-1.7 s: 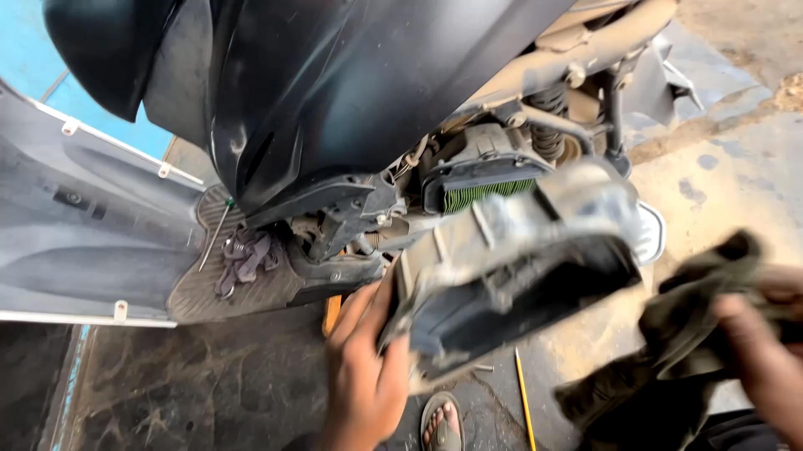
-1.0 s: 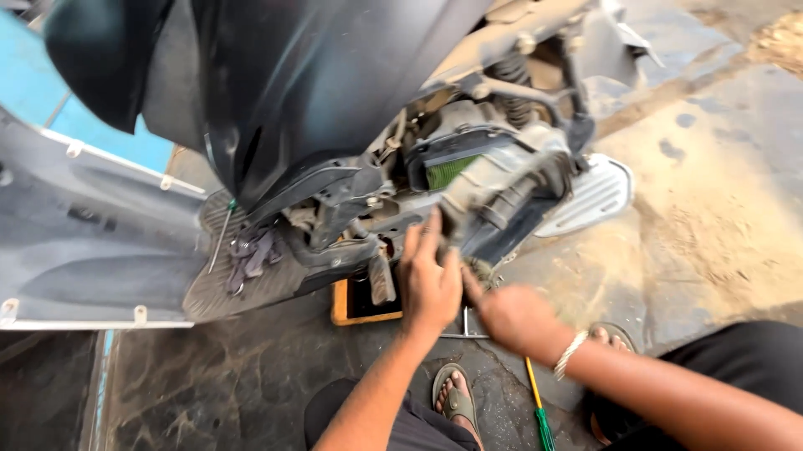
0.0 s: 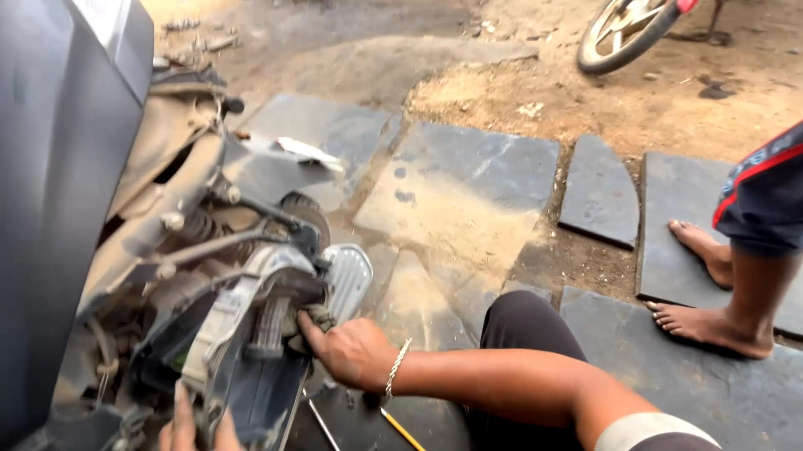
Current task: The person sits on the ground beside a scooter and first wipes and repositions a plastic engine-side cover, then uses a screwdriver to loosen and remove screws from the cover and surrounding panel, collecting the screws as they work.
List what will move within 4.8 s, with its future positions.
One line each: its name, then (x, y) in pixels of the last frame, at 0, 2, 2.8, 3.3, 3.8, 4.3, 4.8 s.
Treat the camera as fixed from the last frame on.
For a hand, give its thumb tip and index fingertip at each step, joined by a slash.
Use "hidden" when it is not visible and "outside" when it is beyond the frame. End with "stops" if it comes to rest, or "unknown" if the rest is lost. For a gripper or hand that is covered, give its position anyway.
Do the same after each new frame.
dusty black plastic air filter cover: (248, 351) (273, 293) (223, 296) (216, 308) (218, 318) (219, 304) (214, 311)
olive green rag: (314, 323) (423, 321) (302, 387) (260, 393) (269, 406) (278, 421) (311, 415)
left hand: (235, 424)/(196, 408) (149, 435)/(149, 417) (187, 420)/(171, 401) (180, 405)/(173, 382) outside outside/(162, 416) (158, 420)/(174, 389)
right hand: (330, 354)/(304, 321) (425, 329)/(409, 331) (252, 415)/(245, 395) (280, 404)/(254, 384) unknown

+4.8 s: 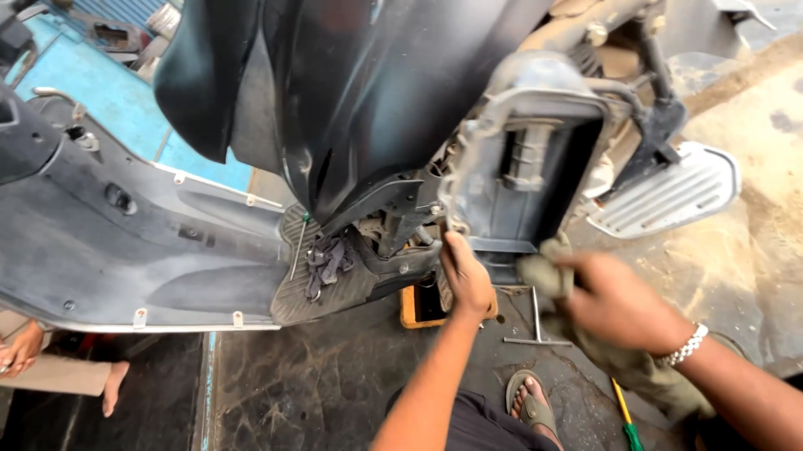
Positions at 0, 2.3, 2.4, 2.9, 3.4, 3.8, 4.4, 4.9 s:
dusty black plastic air filter cover: (524, 169) (558, 250) (524, 261) (492, 281) (541, 256) (525, 184) (613, 171) (498, 229)
olive green rag: (583, 319) outside outside hidden hidden hidden hidden hidden
left hand: (451, 235)/(461, 216) (470, 248)/(481, 244) (446, 250)/(450, 248) (440, 252)/(444, 258) (451, 222)/(496, 234) (423, 203)/(448, 195) (520, 235)/(493, 248) (488, 228)/(452, 201)
right hand: (549, 284)/(539, 266) (521, 409)/(510, 406) (518, 393)/(506, 395) (514, 360)/(513, 358) (623, 261)/(604, 189) (590, 142)/(609, 145) (640, 126)/(670, 90) (545, 213)/(539, 145)

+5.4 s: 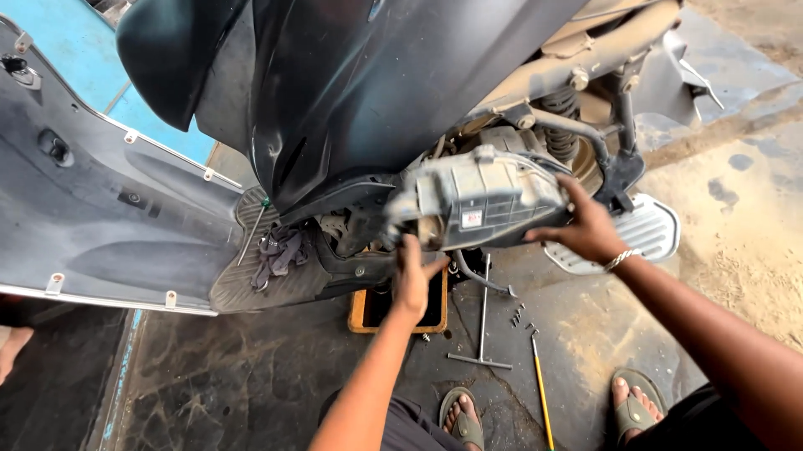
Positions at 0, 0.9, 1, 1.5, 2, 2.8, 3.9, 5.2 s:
dusty black plastic air filter cover: (483, 200) (509, 193) (509, 191) (504, 190) (500, 193) (500, 212) stops
long yellow screwdriver with green handle: (543, 401) (543, 401) (543, 401) (543, 401) (543, 401) (543, 401) (618, 406) (634, 393)
left hand: (409, 238)/(416, 225) (452, 214)/(453, 212) (452, 213)/(459, 213) (449, 213)/(442, 211) (483, 219)/(433, 176) (531, 285)/(530, 278) (546, 346)/(552, 344) (559, 244)/(561, 252)
right hand: (526, 244)/(549, 180) (550, 213)/(558, 164) (549, 212)/(556, 163) (552, 205)/(554, 162) (546, 204)/(555, 169) (582, 372)/(590, 361) (609, 404)/(610, 409) (637, 416)/(627, 395)

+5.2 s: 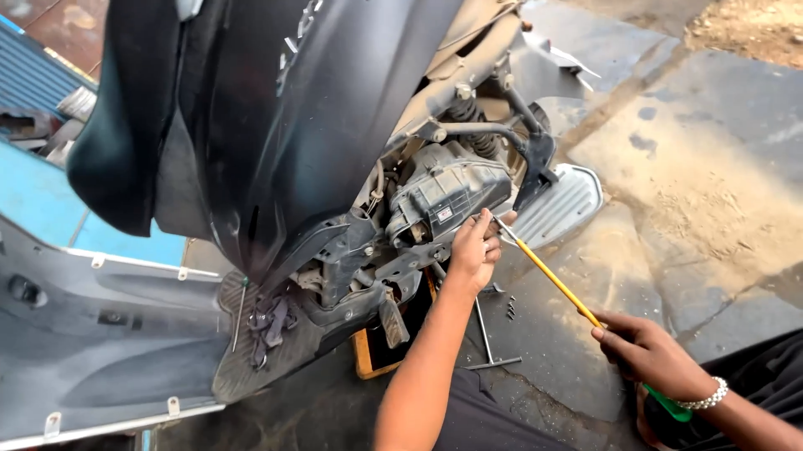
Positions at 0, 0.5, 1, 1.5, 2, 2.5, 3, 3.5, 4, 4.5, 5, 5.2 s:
long yellow screwdriver with green handle: (585, 313) (602, 314) (580, 315) (529, 281) (520, 268) (513, 271) (522, 268) (524, 278) (524, 273) (529, 266) (541, 249) (531, 273)
small dark screw: (493, 217) (496, 218) (492, 212) (467, 195) (463, 183) hidden hidden hidden hidden hidden hidden hidden
left hand: (484, 211)/(489, 217) (490, 211)/(497, 215) (489, 208)/(497, 210) (477, 203)/(475, 194) (488, 207)/(464, 188) (485, 217)/(506, 224) (499, 219)/(522, 226) (512, 238)/(535, 247) (509, 239)/(529, 245) (517, 237)/(533, 251) (530, 229)/(543, 239) (525, 253)/(533, 266)
right hand: (593, 331)/(585, 320) (609, 324)/(604, 327) (583, 328)/(567, 294) (528, 288)/(520, 261) (521, 275)/(512, 250) (512, 273)/(500, 248) (553, 304)/(529, 308) (548, 311)/(542, 328) (561, 310)/(544, 310) (558, 314)/(556, 307) (556, 311)/(570, 291) (558, 302)/(571, 286)

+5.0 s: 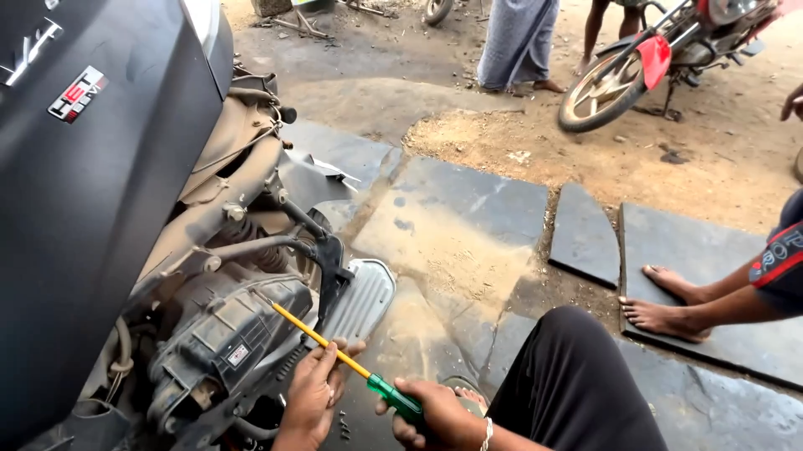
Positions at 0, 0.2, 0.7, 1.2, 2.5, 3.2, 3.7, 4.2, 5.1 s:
long yellow screwdriver with green handle: (348, 360) (346, 389) (354, 365) (345, 366) (335, 387) (343, 391) (324, 398) (290, 425) (307, 412)
small dark screw: hidden hidden (284, 427) (286, 416) hidden (178, 375) (183, 359) (173, 353) hidden
left hand: (332, 344)/(347, 348) (334, 367)/(346, 377) (267, 413)/(272, 406) (268, 406)/(267, 407) (184, 369)/(196, 364) (161, 372)/(172, 365) (175, 360)/(186, 353) (180, 355)/(180, 345) (198, 354)/(180, 343)
right hand: (382, 420)/(386, 391) (380, 408)/(385, 384) (375, 405)/(388, 391) (374, 384)/(393, 395) (391, 418)/(381, 402) (395, 412)/(389, 403) (375, 418)/(367, 428) outside (344, 440)/(338, 442)

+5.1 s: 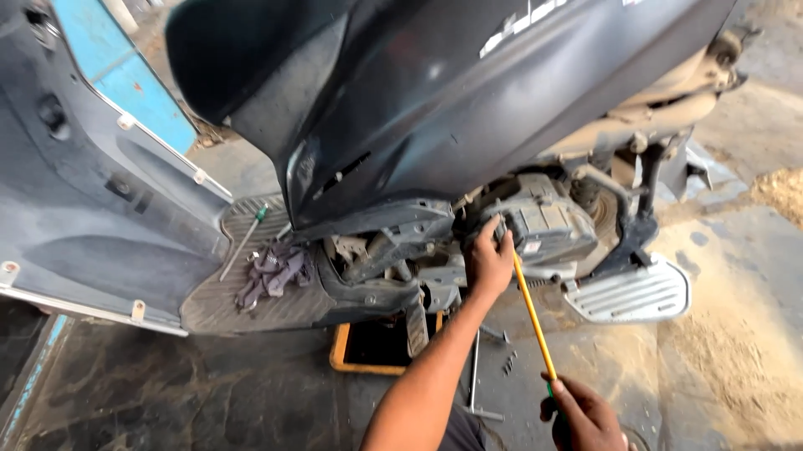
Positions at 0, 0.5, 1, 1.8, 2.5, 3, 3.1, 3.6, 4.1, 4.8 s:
long yellow screwdriver with green handle: (540, 338) (527, 343) (535, 347) (532, 347) (541, 345) (559, 341) (545, 341) (548, 353) (555, 348) (514, 340)
left hand: (511, 234)/(501, 217) (513, 284)/(531, 294) (540, 293)/(532, 306) (522, 305)/(530, 320) (528, 300)/(540, 302) (536, 292)/(554, 303) (533, 292)/(540, 305) (544, 311)/(549, 327) (536, 301)/(553, 315) (507, 294)/(516, 298)
right hand: (558, 384)/(544, 379) (554, 363)/(527, 362) (568, 390)/(569, 349) (543, 432)/(556, 399) (587, 419)/(573, 397) (575, 424)/(579, 396) (581, 425)/(578, 399) (583, 416)/(573, 398) (566, 411)/(570, 382) (524, 366)/(507, 395)

